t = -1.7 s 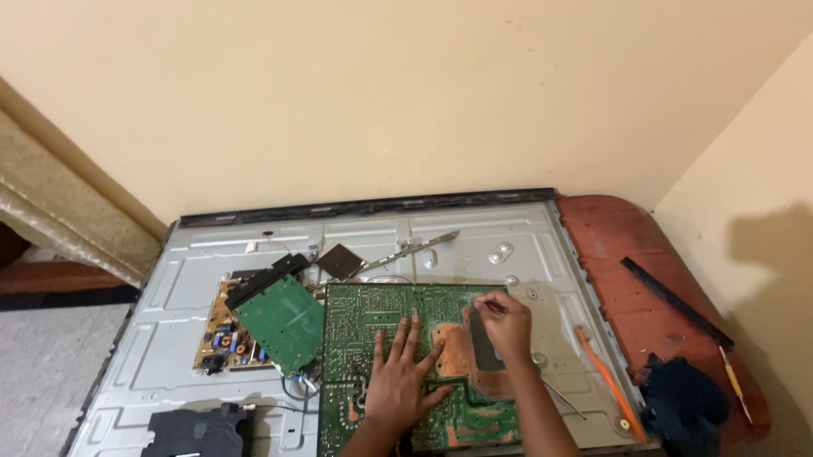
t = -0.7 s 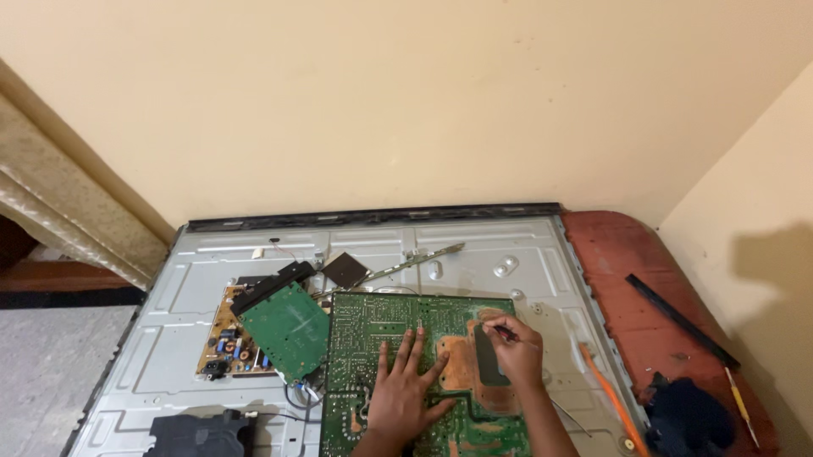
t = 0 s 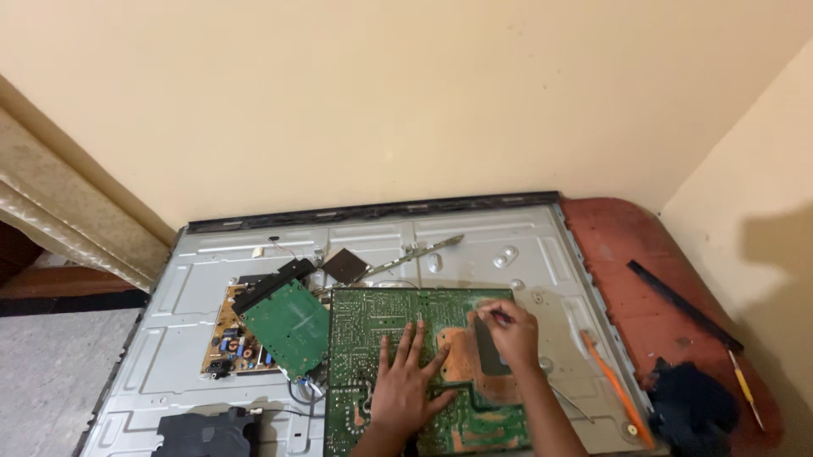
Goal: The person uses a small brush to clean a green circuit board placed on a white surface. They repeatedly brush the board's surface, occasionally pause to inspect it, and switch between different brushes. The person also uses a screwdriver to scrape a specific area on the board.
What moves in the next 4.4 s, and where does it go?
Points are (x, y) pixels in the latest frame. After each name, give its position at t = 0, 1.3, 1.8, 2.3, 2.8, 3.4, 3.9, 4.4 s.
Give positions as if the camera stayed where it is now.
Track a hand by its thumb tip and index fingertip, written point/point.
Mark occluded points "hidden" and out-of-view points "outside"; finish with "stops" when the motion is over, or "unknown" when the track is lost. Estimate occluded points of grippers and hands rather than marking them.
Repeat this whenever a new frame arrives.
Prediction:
maroon metal-tipped scraper tool: (503, 317) hidden hidden hidden hidden hidden hidden (525, 360)
orange toothbrush: (616, 386) (620, 382) (514, 346) (539, 326) (465, 350) (523, 337) (581, 360) (581, 375)
left hand: (457, 393)/(446, 345) (455, 397)/(440, 342) (453, 391)/(415, 332) (453, 390)/(416, 331) (452, 390)/(415, 329) (454, 391)/(418, 331) (449, 395)/(418, 333) (453, 399)/(421, 340)
right hand: (478, 302)/(483, 300) (628, 393)/(642, 390) (515, 352)/(517, 341) (544, 355)/(547, 339) (485, 378)/(483, 362) (522, 362)/(529, 342) (587, 376)/(603, 361) (508, 352)/(507, 347)

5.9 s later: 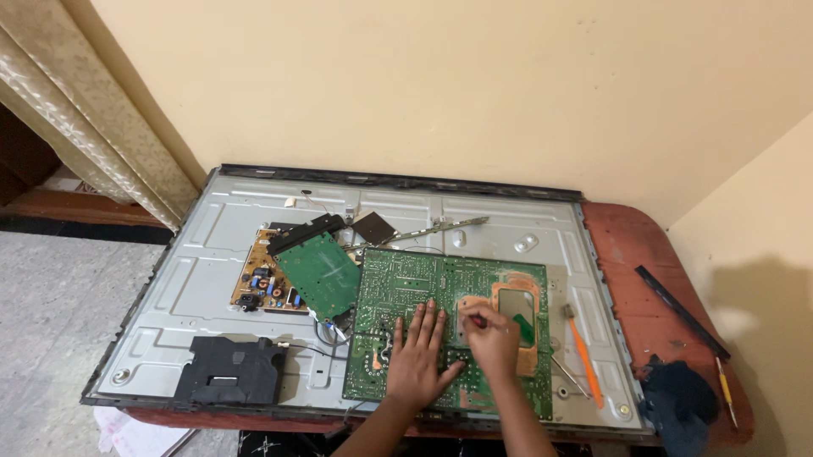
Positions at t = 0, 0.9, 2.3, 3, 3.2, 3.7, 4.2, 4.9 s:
maroon metal-tipped scraper tool: (479, 321) (487, 341) (495, 358) (489, 360) (471, 355) (505, 358) (483, 328) (482, 317)
right hand: (464, 315)/(463, 310) (464, 339)/(464, 334) (487, 350)/(490, 344) (476, 349)/(479, 341) (457, 349)/(460, 343) (478, 346)/(479, 338) (469, 323)/(466, 321) (467, 314)/(468, 314)

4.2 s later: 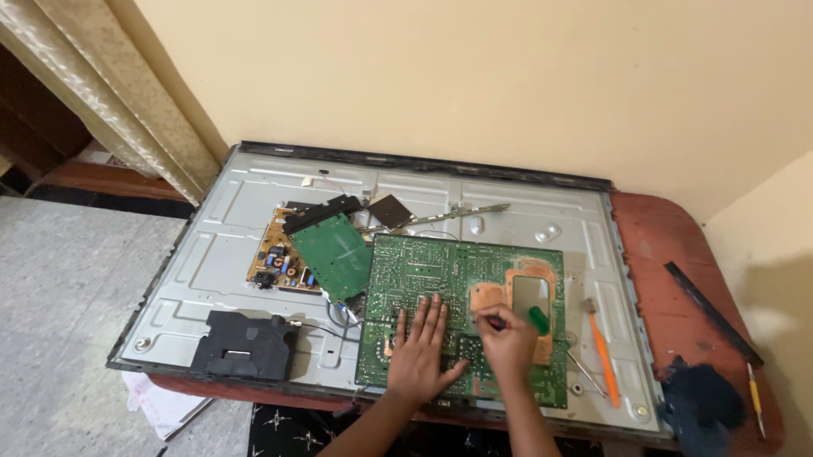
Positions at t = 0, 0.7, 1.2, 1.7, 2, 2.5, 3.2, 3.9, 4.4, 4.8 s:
maroon metal-tipped scraper tool: (497, 322) (496, 310) (496, 302) (545, 314) (573, 283) (559, 282) (549, 274) stops
left hand: (467, 361)/(439, 304) (468, 360)/(440, 302) (467, 362)/(441, 304) (466, 362)/(442, 304) (474, 333)/(465, 283) (476, 333)/(467, 282) (476, 335)/(468, 284) (472, 336)/(465, 286) stops
right hand: (482, 316)/(479, 314) (480, 307)/(481, 307) (480, 298)/(482, 299) (523, 299)/(526, 294) (547, 273)/(548, 267) (541, 261)/(543, 262) (539, 264)/(543, 262) (543, 265)/(547, 264) (546, 263)/(551, 261) (539, 263)/(543, 260)

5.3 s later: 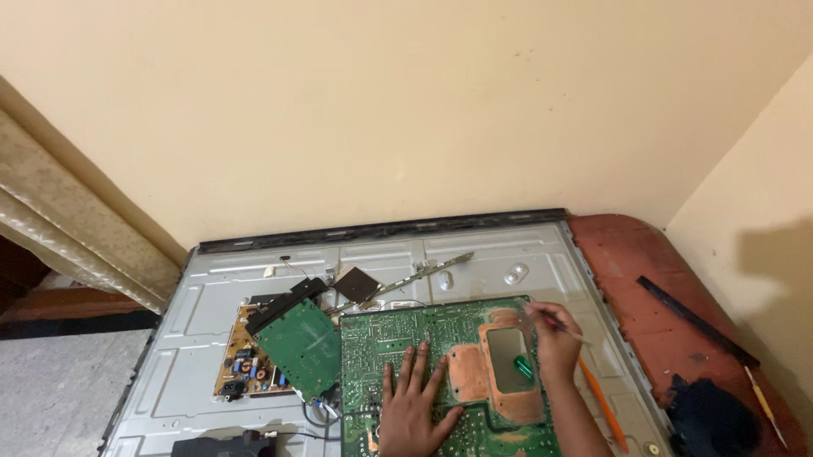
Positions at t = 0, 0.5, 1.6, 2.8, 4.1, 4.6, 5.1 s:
maroon metal-tipped scraper tool: (555, 324) (551, 322) (535, 333) (614, 338) outside outside outside
left hand: (460, 406)/(441, 355) (481, 357)/(455, 317) (499, 330)/(480, 308) (467, 390)/(447, 350) (489, 412)/(479, 375) (480, 432)/(477, 391) (478, 426)/(476, 386)
right hand: (531, 310)/(534, 306) (532, 308)/(529, 303) (512, 325)/(516, 326) (594, 323)/(598, 310) outside/(512, 456) outside/(501, 449) outside/(496, 449)

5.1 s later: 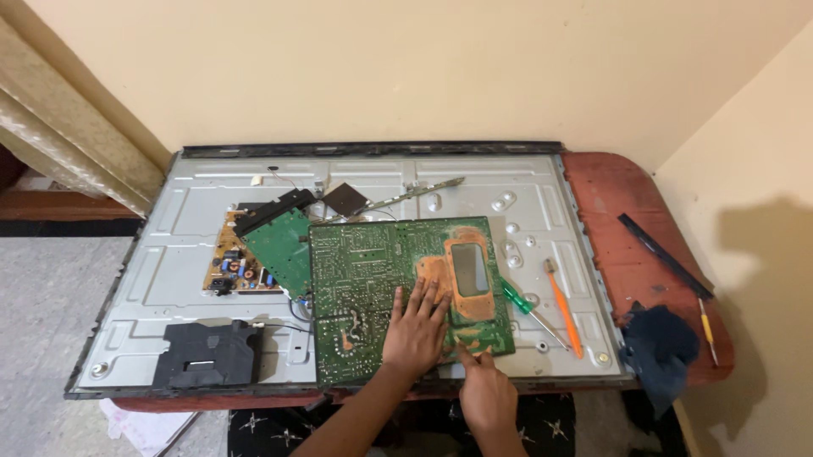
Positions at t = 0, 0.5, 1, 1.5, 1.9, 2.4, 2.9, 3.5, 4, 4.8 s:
left hand: (446, 323)/(448, 290) (444, 323)/(446, 289) (446, 323)/(446, 288) (433, 325)/(423, 288) (439, 338)/(427, 294) stops
right hand: (475, 375)/(461, 344) (477, 381)/(460, 353) (476, 376)/(458, 345) (479, 375)/(466, 344) (477, 370)/(462, 341) (473, 369)/(458, 339) (476, 371)/(460, 337) (472, 362)/(457, 339) (469, 358)/(455, 338) (469, 368)/(454, 338)

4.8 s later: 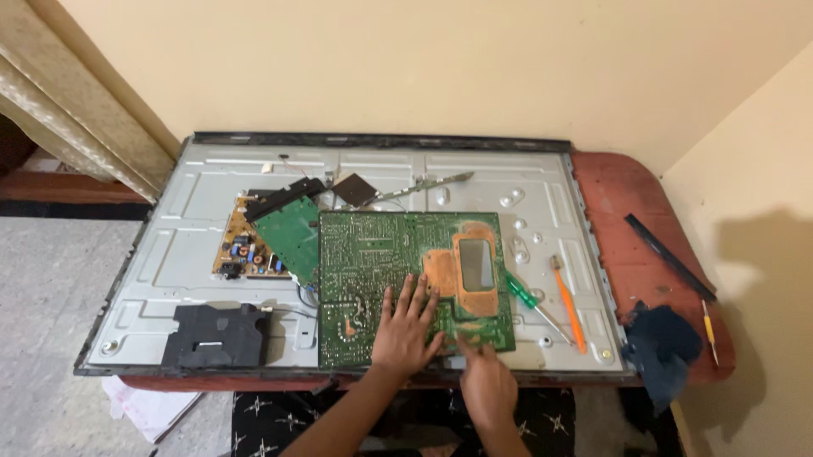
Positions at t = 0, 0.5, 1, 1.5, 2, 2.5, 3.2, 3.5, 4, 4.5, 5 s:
maroon metal-tipped scraper tool: (469, 352) (528, 362) hidden hidden hidden hidden hidden hidden (469, 349) stops
orange toothbrush: (570, 305) (570, 305) (580, 298) (538, 362) (470, 383) (494, 371) (593, 316) (579, 305) (581, 315) stops
left hand: (444, 331)/(435, 287) (444, 331)/(433, 287) (445, 333)/(435, 289) (428, 319)/(430, 285) (426, 317)/(430, 285) (424, 319)/(427, 287) (431, 320)/(428, 286) (434, 323)/(430, 286) (441, 323)/(441, 291) (448, 333)/(442, 292) (447, 333)/(441, 292)
right hand: (472, 359)/(458, 330) (510, 357)/(526, 335) (581, 323)/(586, 328) (517, 392)/(514, 385) (509, 414)/(506, 403) (509, 392)/(507, 384) (597, 343)/(608, 342) (588, 337)/(594, 319) (478, 364)/(464, 342) (477, 370)/(462, 342) (476, 359)/(463, 340)

